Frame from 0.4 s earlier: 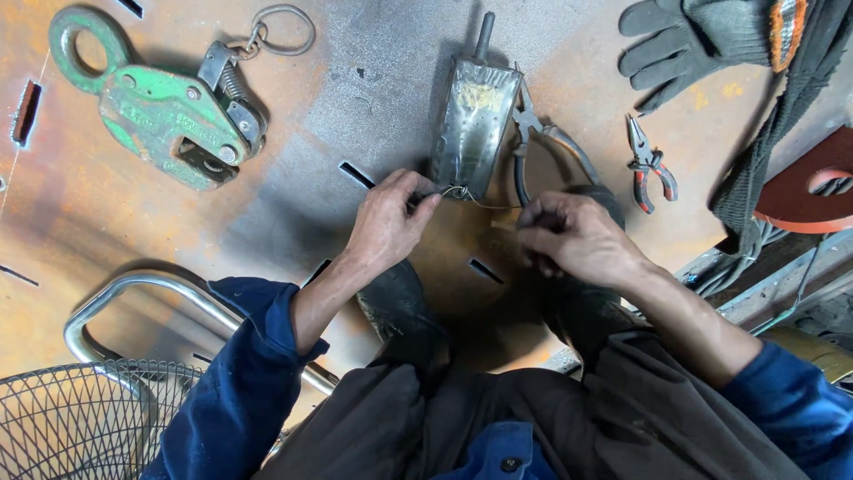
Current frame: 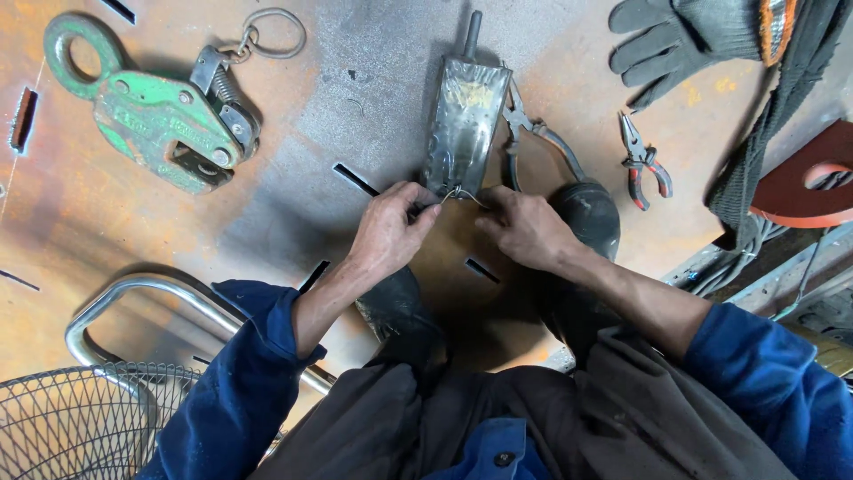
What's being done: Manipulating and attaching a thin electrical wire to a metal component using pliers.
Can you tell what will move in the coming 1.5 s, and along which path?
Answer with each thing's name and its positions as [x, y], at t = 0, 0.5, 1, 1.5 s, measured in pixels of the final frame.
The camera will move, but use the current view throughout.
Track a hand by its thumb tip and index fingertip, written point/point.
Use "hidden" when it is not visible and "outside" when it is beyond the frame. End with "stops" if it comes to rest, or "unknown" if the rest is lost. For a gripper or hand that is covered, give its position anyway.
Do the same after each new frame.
thin electrical wire: [462, 193] [464, 207] [457, 217] [459, 216]
left hand: [436, 210]/[430, 201] [453, 215]/[453, 213] [456, 225]/[453, 220] [453, 224]/[459, 220]
right hand: [483, 222]/[491, 206] [480, 247]/[464, 226] [470, 290]/[462, 252] [490, 230]/[490, 220]

